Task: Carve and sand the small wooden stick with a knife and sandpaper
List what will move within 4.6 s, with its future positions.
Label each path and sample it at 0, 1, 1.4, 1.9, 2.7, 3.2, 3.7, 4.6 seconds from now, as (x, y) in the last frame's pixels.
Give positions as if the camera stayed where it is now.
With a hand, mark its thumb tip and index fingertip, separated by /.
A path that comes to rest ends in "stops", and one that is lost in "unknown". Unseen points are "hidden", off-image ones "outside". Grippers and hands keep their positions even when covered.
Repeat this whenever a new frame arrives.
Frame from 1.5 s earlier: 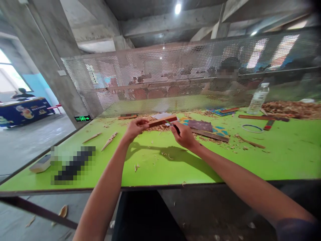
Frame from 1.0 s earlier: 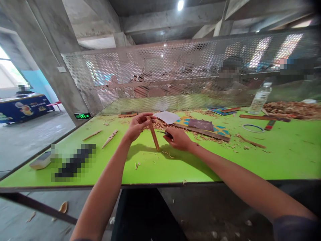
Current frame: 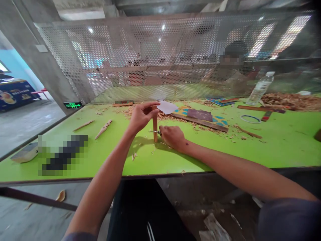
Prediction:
reddish-brown wooden stick: (155, 127) (153, 126) (155, 126) (152, 126) (154, 114) (152, 118) stops
dark-handled carving knife: (160, 133) (158, 134) (159, 124) (157, 135) (165, 125) (163, 128) stops
left hand: (161, 112)/(161, 105) (158, 110)/(158, 104) (161, 110)/(161, 104) (154, 108)/(153, 103) (115, 122)/(111, 118) (84, 145)/(72, 143) (60, 159)/(66, 149) (59, 163)/(71, 148)
right hand: (163, 130)/(163, 130) (162, 132)/(161, 133) (163, 124)/(162, 124) (160, 135)/(160, 134) (159, 128)/(160, 125) (157, 130)/(158, 127) stops

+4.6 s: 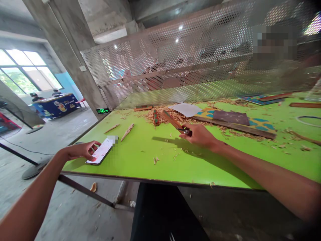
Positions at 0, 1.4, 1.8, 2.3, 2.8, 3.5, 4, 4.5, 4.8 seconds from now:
reddish-brown wooden stick: (173, 122) (175, 121) (182, 121) (182, 123) (183, 123) (184, 125) (186, 126) stops
left hand: (95, 159)/(103, 147) (102, 146)/(102, 146) (109, 137)/(111, 133) (110, 139)/(112, 134) (110, 138)/(112, 134) (110, 138)/(112, 134) (108, 141)/(112, 134) (110, 139)/(112, 135) (110, 139)/(112, 135)

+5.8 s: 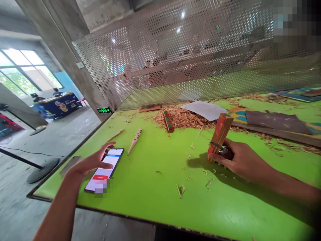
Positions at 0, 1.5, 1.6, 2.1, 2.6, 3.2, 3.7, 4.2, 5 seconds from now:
reddish-brown wooden stick: (219, 137) (210, 144) (210, 143) (204, 149) (204, 147) (206, 149) (208, 149) (202, 147) (202, 147)
dark-handled carving knife: (224, 151) (217, 151) (218, 151) (212, 153) (209, 151) (208, 148) (208, 150) (206, 151) (204, 155)
left hand: (114, 163)/(116, 142) (229, 121)/(225, 121) (229, 124)/(224, 119) (211, 119)/(209, 116) (214, 124)/(215, 113) (214, 124)/(219, 112) (219, 126)/(225, 114) (209, 122)/(211, 111) (209, 121)/(208, 112)
right hand: (208, 155)/(212, 151) (207, 159)/(207, 152) (207, 159)/(207, 152) (207, 159)/(216, 162) (206, 155)/(213, 157) (209, 152)/(210, 153) (213, 152)/(209, 150) (209, 151)/(209, 151) (210, 157)/(206, 155)

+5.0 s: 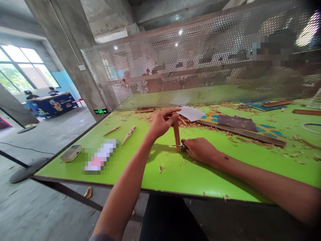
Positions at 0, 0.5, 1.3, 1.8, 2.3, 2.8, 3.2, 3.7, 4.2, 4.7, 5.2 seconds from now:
dark-handled carving knife: (183, 147) (185, 137) (185, 141) (186, 140) (185, 146) (186, 147) (183, 139) (181, 142) (183, 149) (183, 142) (184, 147)
left hand: (181, 115)/(183, 110) (187, 117)/(189, 111) (183, 116)/(185, 110) (184, 116)/(187, 111) (180, 115)/(182, 110) (180, 114)/(181, 111) stops
right hand: (187, 147)/(185, 147) (186, 138)/(187, 138) (187, 142)/(187, 143) (187, 143)/(187, 143) (188, 147)/(187, 147) (188, 147)/(189, 148) (182, 144)/(183, 142) (182, 146)/(183, 146) (184, 151)/(187, 153) (183, 147)/(184, 144) (185, 150)/(187, 149)

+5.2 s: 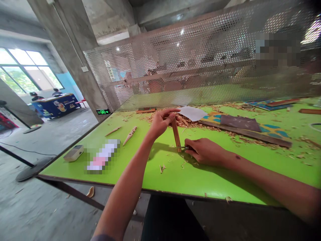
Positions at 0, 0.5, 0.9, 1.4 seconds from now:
left hand: (179, 113)/(181, 112) (179, 113)/(181, 112) (180, 114)/(181, 112) (185, 116)/(187, 110)
right hand: (186, 151)/(188, 149) (186, 151)/(187, 150) (186, 150)/(188, 150) (180, 147)/(180, 136)

